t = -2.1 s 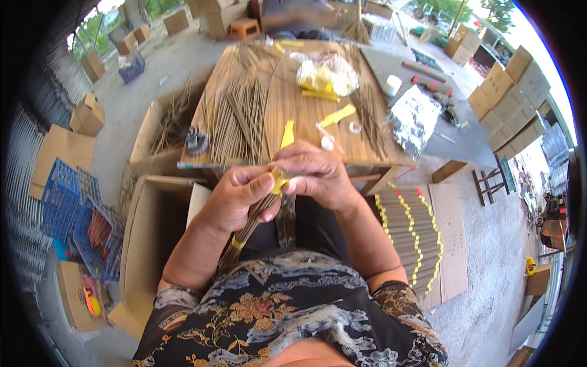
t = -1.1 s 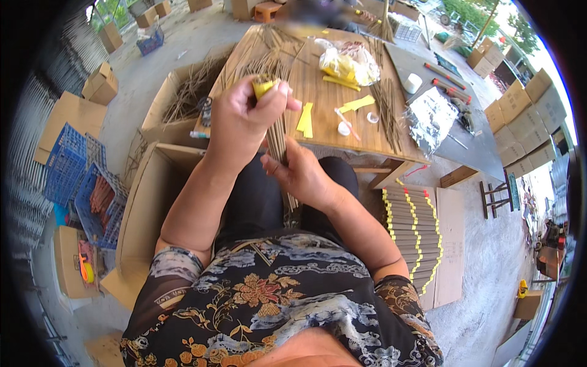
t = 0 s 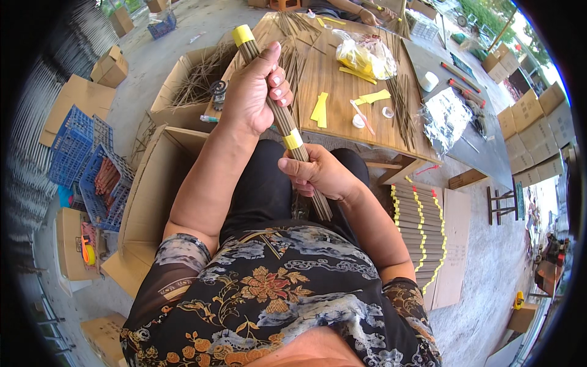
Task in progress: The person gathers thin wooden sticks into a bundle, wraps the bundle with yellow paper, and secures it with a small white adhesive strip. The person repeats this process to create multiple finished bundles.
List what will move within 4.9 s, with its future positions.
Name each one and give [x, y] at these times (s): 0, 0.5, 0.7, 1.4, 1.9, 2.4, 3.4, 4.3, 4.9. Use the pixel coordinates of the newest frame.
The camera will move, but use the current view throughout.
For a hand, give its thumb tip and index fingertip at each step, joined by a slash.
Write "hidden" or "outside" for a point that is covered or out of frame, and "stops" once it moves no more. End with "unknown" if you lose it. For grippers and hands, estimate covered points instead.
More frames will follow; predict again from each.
bundle of thin wooden sticks: [284, 121] [294, 118] [298, 114] [349, 84] [296, 108] [286, 127] [288, 131] [290, 142] [293, 146]
left hand: [271, 42]/[271, 68] [294, 66]/[296, 90] [294, 59]/[307, 74] [297, 92]/[271, 56] [247, 66]/[258, 69] [266, 47]/[269, 64] [276, 40]/[286, 53] [300, 72]/[304, 76] [311, 99]/[315, 98]
right hand: [282, 166]/[293, 173] [294, 164]/[300, 171] [298, 162]/[303, 169] [335, 90]/[321, 105] [309, 98]/[273, 114] [265, 140]/[278, 136] [265, 129]/[273, 128] [268, 145]/[271, 133] [269, 151]/[275, 121]

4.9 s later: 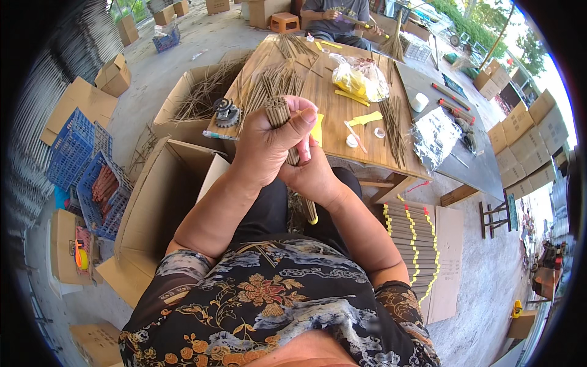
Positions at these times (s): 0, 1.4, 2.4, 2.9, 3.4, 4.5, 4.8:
bundle of thin wooden sticks: [293, 158] [255, 213] [247, 200] [243, 187] hidden [241, 207] [242, 214]
yellow paper strip: [317, 126] [317, 126] [317, 126] [317, 126] [311, 132] [289, 164] [285, 169]
left hand: [312, 115]/[314, 115] [288, 163]/[298, 179] [275, 162]/[277, 180] [262, 156]/[265, 173] unknown
right hand: [271, 162]/[277, 136] [292, 152]/[290, 159] [286, 164]/[281, 152] [310, 147]/[323, 130] [316, 153]/[310, 147] [291, 166]/[293, 169] [282, 171]/[289, 180]

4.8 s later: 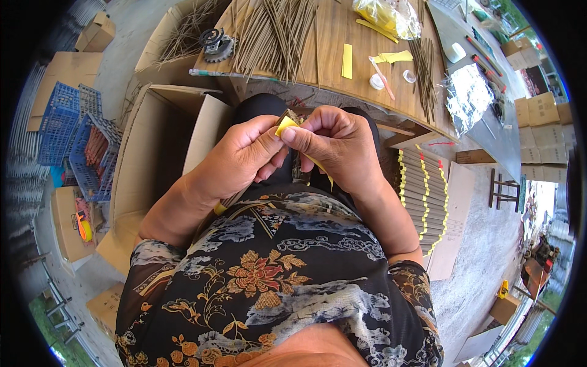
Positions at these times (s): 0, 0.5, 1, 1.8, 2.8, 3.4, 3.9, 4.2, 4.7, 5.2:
bundle of thin wooden sticks: [235, 193] [238, 193] [242, 189] [274, 182] [276, 196] [274, 201] [274, 200] [278, 173] [259, 193] [269, 192]
yellow paper strip: [293, 133] [295, 132] [291, 131] [299, 130] [298, 146] [310, 187] [329, 199] [318, 146] [310, 150] [319, 162]
left hand: [284, 129]/[294, 143] [270, 119]/[295, 139] [270, 117]/[291, 142] [289, 137]/[303, 113] [311, 154]/[315, 123] [311, 154]/[335, 153] [319, 168]/[333, 169] [302, 136]/[301, 124] [285, 135]/[301, 133] [295, 142]/[318, 143]
right hand: [289, 133]/[299, 142] [284, 131]/[299, 144] [285, 135]/[306, 139] [308, 145]/[293, 140] [320, 173]/[317, 159] [321, 177]/[318, 172] [344, 190]/[327, 173] [311, 164]/[321, 144] [303, 161]/[314, 151] [308, 177]/[315, 135]

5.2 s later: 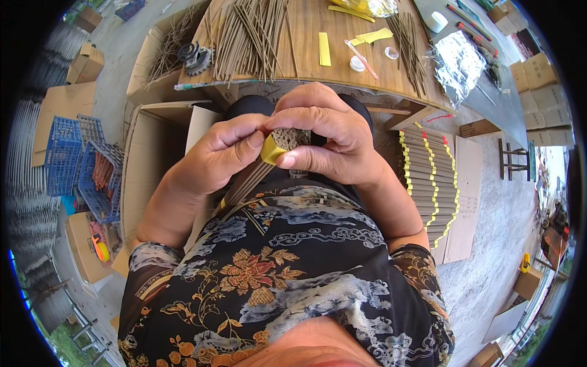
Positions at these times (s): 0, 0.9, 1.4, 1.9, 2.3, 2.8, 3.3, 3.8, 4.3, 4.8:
bundle of thin wooden sticks: [240, 188] [245, 134] [239, 103] [241, 120] [232, 131] [227, 129] [234, 128] [234, 116] [238, 116] [248, 141]
yellow paper strip: [272, 150] [268, 87] [244, 29] [229, 20] [209, 31] [204, 29] [218, 31] [212, 17] [266, 53] [287, 77]
pale pink glue spatula: [361, 59] [361, 59] [355, 28] [270, 64] [246, 57] [234, 66] [239, 61] [320, 38] [354, 58] [359, 58]
left hand: [258, 136]/[285, 133] [260, 76]/[272, 84] [223, 25]/[252, 30] [198, 19]/[241, 17] [185, 33]/[226, 23] [178, 38]/[223, 24] [185, 39]/[237, 25] [182, 21]/[229, 16] [258, 42]/[270, 50] [281, 76]/[292, 79]
right hand: [278, 168]/[276, 126] [370, 60]/[380, 67] [370, 61]/[360, 56] [296, 102]/[285, 84] [276, 103]/[270, 69] [272, 110]/[265, 77] [274, 106]/[267, 74] [327, 94]/[321, 76] [362, 67]/[361, 78] [272, 98]/[276, 59]

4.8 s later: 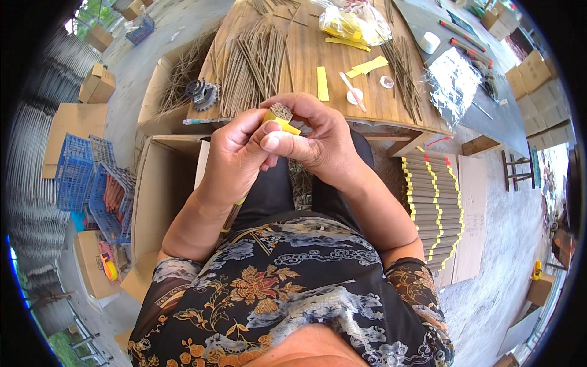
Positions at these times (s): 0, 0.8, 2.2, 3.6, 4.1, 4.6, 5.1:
bundle of thin wooden sticks: [248, 183] [242, 210] [239, 138] [462, 185] [375, 168] [281, 154] [274, 150]
yellow paper strip: [280, 124] [267, 156] [137, 22] hidden [379, 202] [214, 95] [211, 88]
left hand: [273, 125]/[285, 125] [242, 138]/[273, 164] [153, 12]/[193, 11] [408, 171]/[424, 151] [406, 192]/[416, 173] [285, 96]/[276, 96] [254, 70]/[257, 80]
right hand: [267, 145]/[270, 106] [276, 170]/[265, 135] [270, 186]/[258, 180] [455, 197]/[445, 190] [396, 131]/[367, 130] [270, 164]/[282, 147] [259, 163]/[273, 156]

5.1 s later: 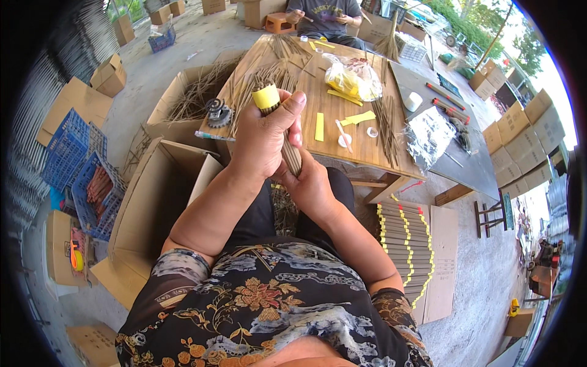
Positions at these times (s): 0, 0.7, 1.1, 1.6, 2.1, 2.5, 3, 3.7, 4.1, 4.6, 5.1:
bundle of thin wooden sticks: [291, 156] [289, 164] [289, 167] [293, 165] [282, 152] [286, 185] [276, 225] [281, 226] stops
yellow paper strip: [266, 97] [274, 95] [278, 97] [294, 102] [294, 142] [300, 173] [308, 198] [310, 204] stops
left hand: [299, 94]/[296, 102] [308, 102]/[305, 104] [313, 106]/[312, 98] [327, 109]/[322, 104] [299, 154]/[294, 108] [300, 189]/[302, 151] [308, 217]/[309, 211] [315, 214]/[313, 218] [316, 219]/[315, 218] [315, 216]/[317, 204] [312, 215]/[315, 194]
right hand: [273, 168]/[283, 167] [272, 169]/[280, 162] [268, 177]/[272, 167] [265, 167]/[274, 153] [317, 160]/[322, 141] [301, 185]/[303, 164] [310, 206]/[310, 191] [314, 205]/[314, 197] [318, 194]/[315, 193] stops

